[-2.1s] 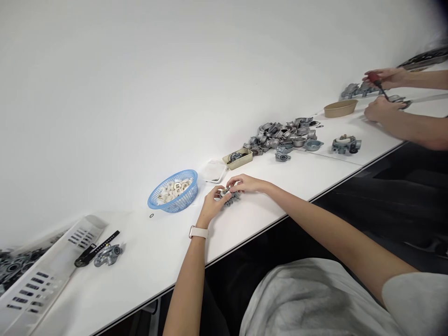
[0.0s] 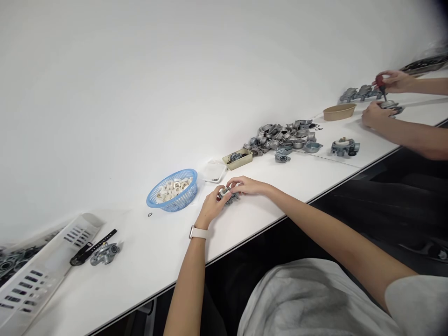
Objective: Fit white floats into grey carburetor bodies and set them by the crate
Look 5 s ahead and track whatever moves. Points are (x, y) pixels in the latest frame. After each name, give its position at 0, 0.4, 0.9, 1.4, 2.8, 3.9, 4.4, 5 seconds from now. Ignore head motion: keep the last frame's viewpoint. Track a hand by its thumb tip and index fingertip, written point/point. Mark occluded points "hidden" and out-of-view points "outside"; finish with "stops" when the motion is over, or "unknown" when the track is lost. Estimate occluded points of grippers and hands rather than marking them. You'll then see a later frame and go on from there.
left hand: (230, 194)/(228, 188) (231, 194)/(228, 188) (231, 194)/(227, 188) (231, 193)/(227, 188) (230, 193)/(227, 187) (236, 199)/(228, 190) (235, 199)/(228, 189) (220, 189)/(222, 187)
right hand: (230, 191)/(226, 188) (230, 190)/(226, 188) (231, 190)/(226, 186) (231, 190)/(226, 187) (232, 188)/(227, 187) (233, 194)/(228, 190) (232, 193)/(228, 189) (230, 203)/(222, 191)

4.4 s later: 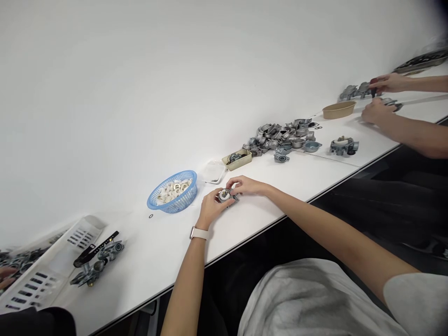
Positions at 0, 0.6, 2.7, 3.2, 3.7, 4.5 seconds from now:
grey carburetor body with white float: (226, 195) (227, 194) hidden hidden (255, 142) (355, 148)
grey carburetor body: (88, 273) (88, 273) (88, 273) (88, 267) (138, 241) (218, 199)
left hand: (234, 200)/(227, 190) (219, 190)/(221, 188) (86, 252)/(68, 259) (101, 261)/(84, 271) unknown
right hand: (231, 194)/(226, 190) (229, 204)/(221, 192) unknown

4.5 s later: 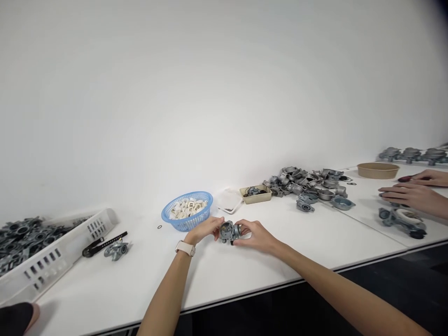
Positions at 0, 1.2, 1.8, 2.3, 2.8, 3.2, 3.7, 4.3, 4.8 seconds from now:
white plastic float: hidden hidden hidden (193, 200) (223, 219) (229, 216) (231, 217) (225, 219) (225, 228)
left hand: (226, 218)/(225, 233) (229, 234)/(227, 239) unknown
right hand: (235, 244)/(233, 229) (190, 206)/(188, 205) unknown

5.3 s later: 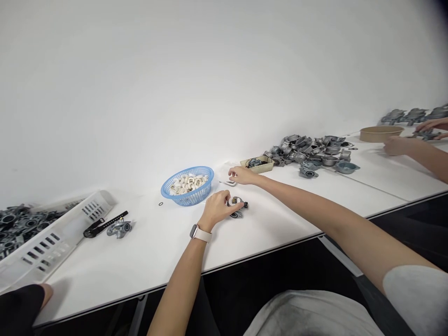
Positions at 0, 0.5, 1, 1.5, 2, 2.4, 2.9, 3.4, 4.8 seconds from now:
left hand: (243, 203)/(227, 204) (239, 206)/(233, 200) stops
right hand: (232, 178)/(230, 176) (227, 180)/(231, 177) (229, 182)/(232, 178) (228, 180)/(228, 180) (233, 194)/(234, 194) (234, 194)/(234, 194) (235, 195)/(233, 195) (237, 203)/(231, 197) (238, 204)/(232, 197)

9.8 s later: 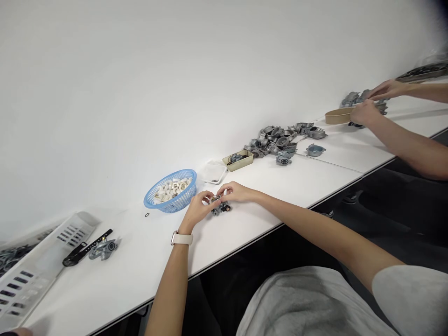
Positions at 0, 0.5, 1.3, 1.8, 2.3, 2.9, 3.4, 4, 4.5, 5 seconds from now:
left hand: (220, 201)/(216, 198) (221, 200)/(217, 198) (220, 201)/(217, 197) (220, 202)/(217, 198) (220, 202)/(216, 197) (219, 202)/(216, 197) (195, 197)/(191, 193) (154, 230)/(149, 230) (131, 226)/(121, 224) unknown

